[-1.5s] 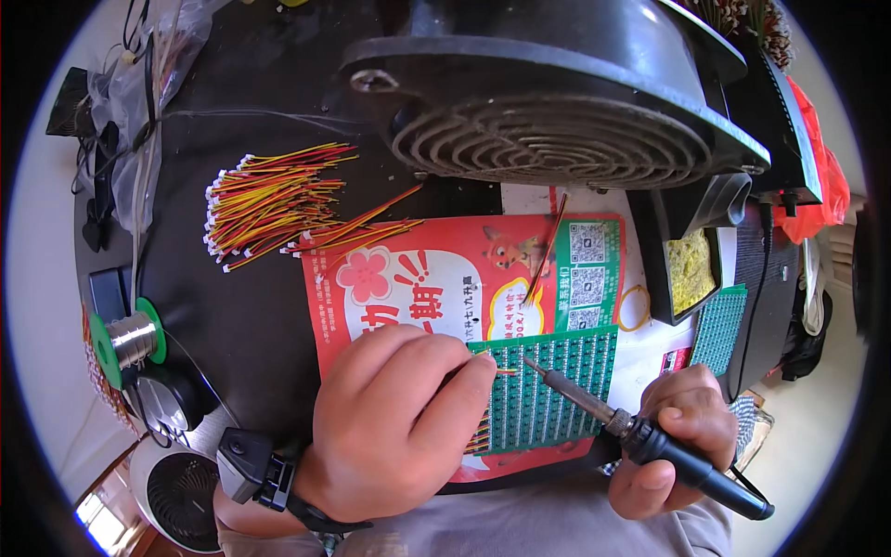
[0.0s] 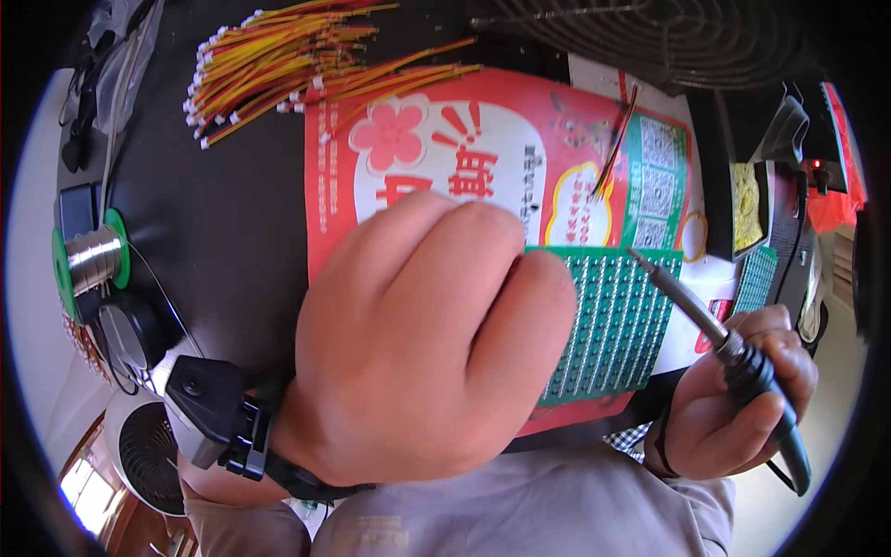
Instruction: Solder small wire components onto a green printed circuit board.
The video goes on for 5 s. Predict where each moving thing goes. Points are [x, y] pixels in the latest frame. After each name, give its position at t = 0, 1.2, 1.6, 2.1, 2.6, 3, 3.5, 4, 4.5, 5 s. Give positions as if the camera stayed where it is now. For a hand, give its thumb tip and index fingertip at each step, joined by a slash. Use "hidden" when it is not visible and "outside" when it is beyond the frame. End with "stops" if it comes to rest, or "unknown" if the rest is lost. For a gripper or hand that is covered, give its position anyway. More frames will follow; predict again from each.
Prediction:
black-handled soldering iron: [745, 369] [723, 389] [692, 397] [686, 392] [697, 400] [691, 390] [687, 396] [693, 397] [683, 399] [730, 407]
red and yellow wire lead: hidden [548, 335] [543, 303] [540, 301] [541, 299] [532, 299] [527, 304] [536, 301] [523, 305] [473, 318]
left hand: [479, 281]/[526, 260] [479, 342]/[526, 326] [480, 334]/[533, 308] [478, 336]/[535, 301] [481, 335]/[540, 302] [489, 340]/[544, 313] [480, 350]/[542, 308] [496, 343]/[552, 308] [478, 342]/[526, 313] [603, 523]/[642, 497]
right hand: [761, 443]/[781, 329] [698, 424]/[745, 363] [658, 429]/[710, 367] [648, 419]/[705, 365] [675, 440]/[715, 375] [657, 422]/[710, 371] [646, 426]/[708, 373] [660, 426]/[709, 376] [646, 430]/[701, 379] [741, 447]/[751, 379]

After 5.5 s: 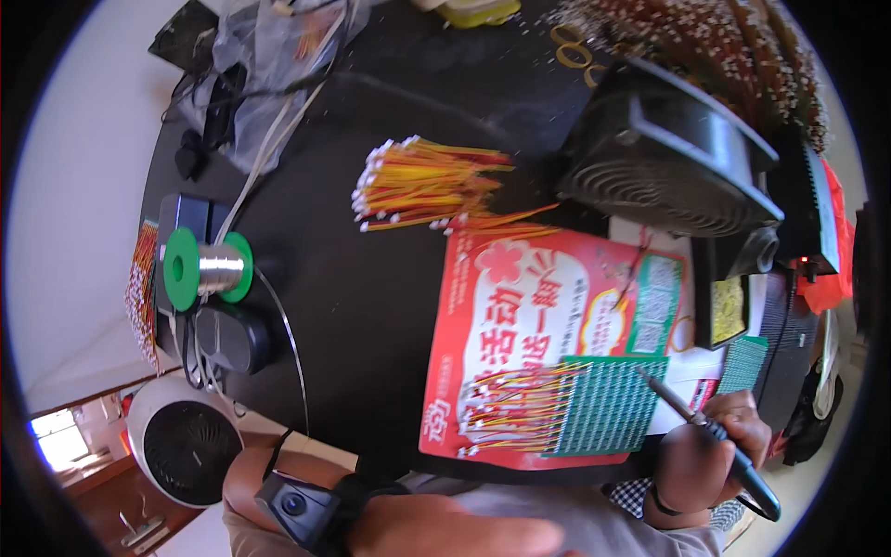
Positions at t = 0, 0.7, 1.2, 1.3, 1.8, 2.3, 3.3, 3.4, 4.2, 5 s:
black-handled soldering iron: [713, 434] [709, 441] [700, 443] [697, 442] [682, 440] [674, 443] [666, 438] stops
small bunch of red and yellow wire leads: hidden [480, 229] [582, 392] [591, 423] [581, 430] [576, 399] [570, 378] stops
left hand: outside [454, 268]/[453, 263] [526, 378]/[549, 373] [554, 394]/[581, 382] [541, 418]/[580, 409] [543, 408]/[579, 391] [541, 405]/[579, 382] [540, 405]/[577, 381] [545, 405]/[580, 381] [548, 407]/[573, 383]
right hand: [720, 457]/[721, 423] [713, 455]/[722, 421] [689, 456]/[719, 426] [678, 455]/[718, 426] [670, 462]/[697, 427] [658, 463]/[692, 432] [638, 457]/[681, 428] stops

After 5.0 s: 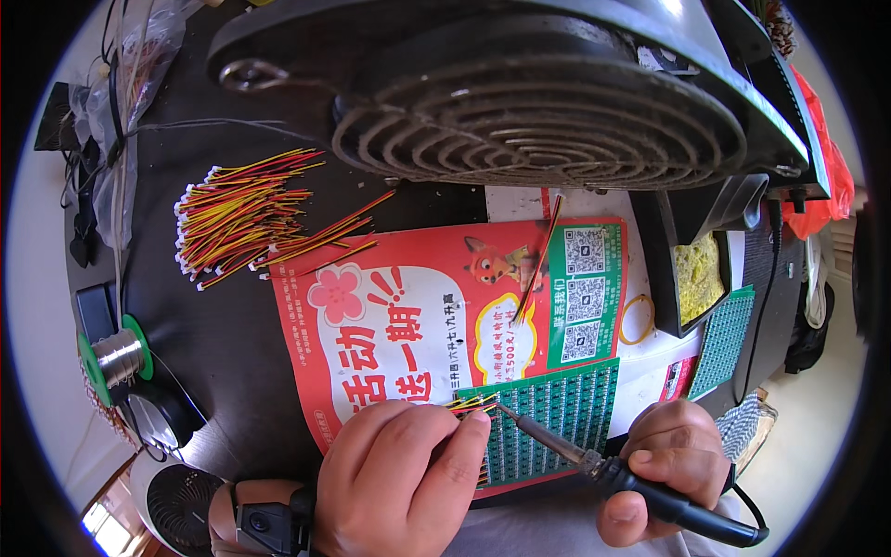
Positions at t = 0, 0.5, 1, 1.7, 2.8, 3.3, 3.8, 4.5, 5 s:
left hand: [460, 441]/[478, 418] [464, 442]/[487, 415] [460, 435]/[487, 421] [475, 431]/[484, 421] [441, 399]/[452, 389] [468, 429]/[483, 412] [469, 426]/[478, 406] [453, 449]/[472, 439] [433, 511]/[438, 510]
right hand: [577, 505]/[637, 455] [592, 513]/[649, 455] [599, 507]/[649, 454] [580, 503]/[637, 454] [590, 502]/[626, 461] [584, 502]/[629, 455] [605, 522]/[641, 465] [731, 487]/[756, 430] [721, 482]/[746, 428]

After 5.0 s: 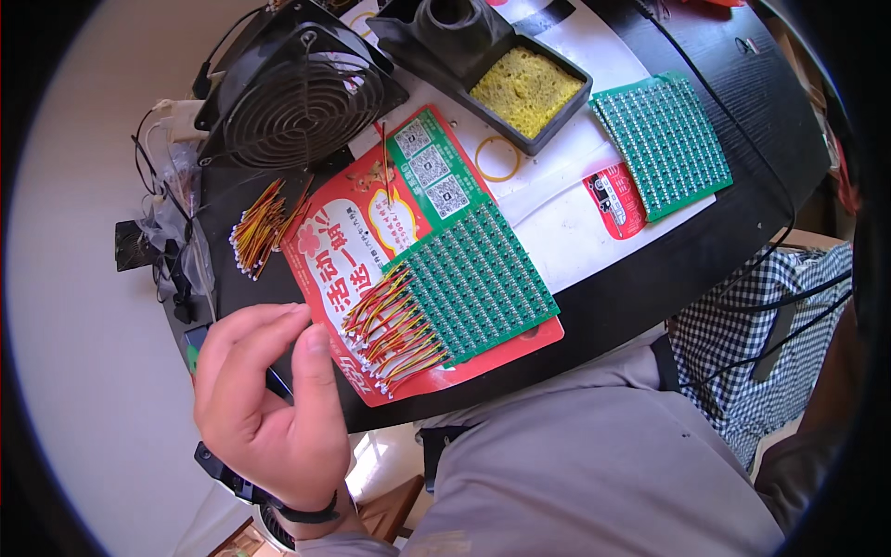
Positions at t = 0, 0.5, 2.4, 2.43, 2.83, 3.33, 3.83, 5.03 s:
black-handled soldering iron: hidden hidden [436, 242] [440, 241] [486, 282] [468, 324] [461, 315] [456, 318]
red, yellow and black wire lead: [386, 164] [386, 164] [318, 312] [317, 314] [366, 317] [390, 297] [393, 294] [399, 301]
left hand: [312, 334]/[298, 319] [345, 310]/[330, 294] [338, 303]/[321, 287] [334, 300]/[318, 286] [392, 325]/[385, 300] [400, 329]/[398, 298] [405, 330]/[399, 294] [406, 336]/[403, 307]
right hand: [693, 298]/[702, 201] [709, 269]/[711, 168] [461, 343]/[367, 278] [462, 345]/[373, 280] [484, 401]/[472, 249] [454, 363]/[477, 298] [446, 351]/[472, 290] [438, 353]/[476, 290]

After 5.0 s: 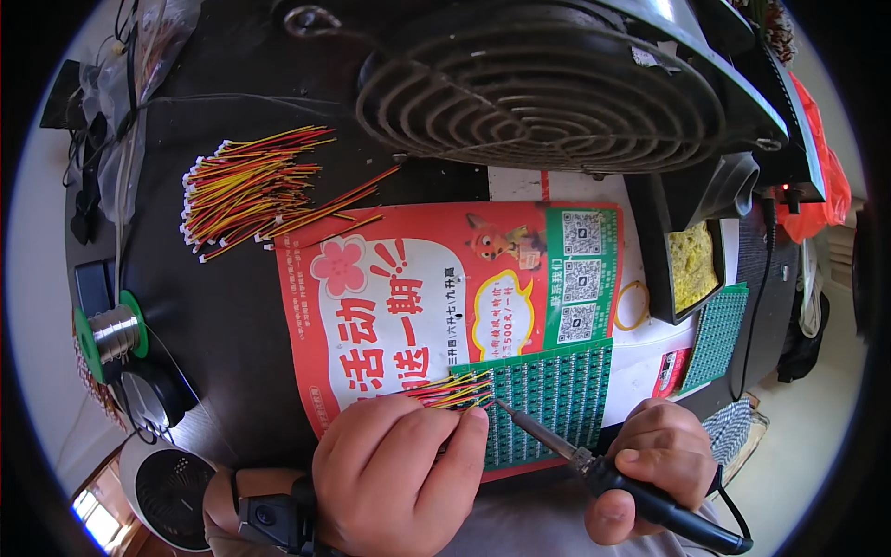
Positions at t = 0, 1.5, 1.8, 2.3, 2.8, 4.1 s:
black-handled soldering iron: [601, 473] [663, 435] [662, 438] [685, 445] [651, 471] [597, 473]
left hand: [448, 430]/[479, 414] [504, 460]/[511, 459] [507, 466]/[510, 467] [478, 467]/[519, 462] [454, 434]/[487, 422] [455, 401]/[459, 382]
right hand: [579, 502]/[627, 454] [534, 480]/[566, 494] [532, 481]/[582, 498] [565, 483]/[636, 485] [619, 556]/[679, 445] [571, 512]/[603, 462]

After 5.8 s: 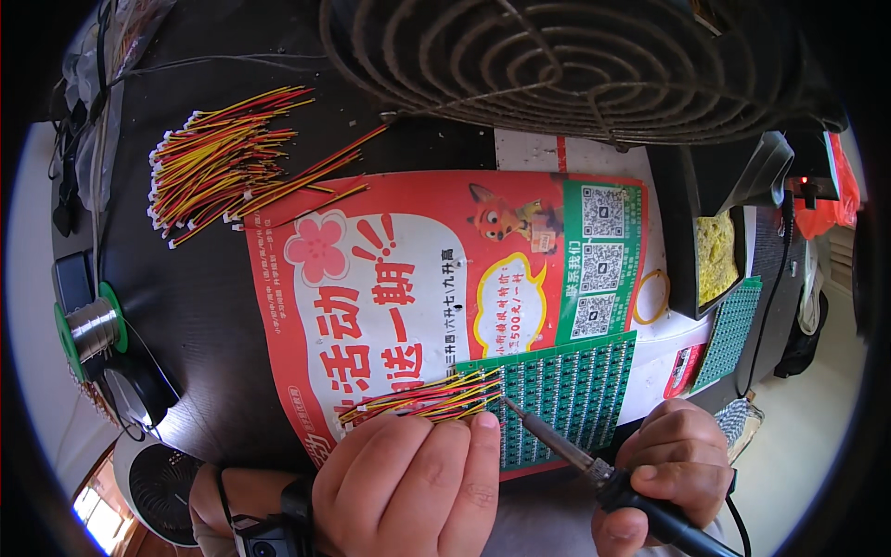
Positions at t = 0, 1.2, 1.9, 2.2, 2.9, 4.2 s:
black-handled soldering iron: [618, 487] [617, 483] [617, 484] [618, 485] [643, 493] [694, 473]
right hand: [580, 536]/[621, 475] [580, 526]/[625, 470] [583, 539]/[626, 471] [570, 513]/[623, 474] [611, 544]/[663, 473] [550, 470]/[622, 530]

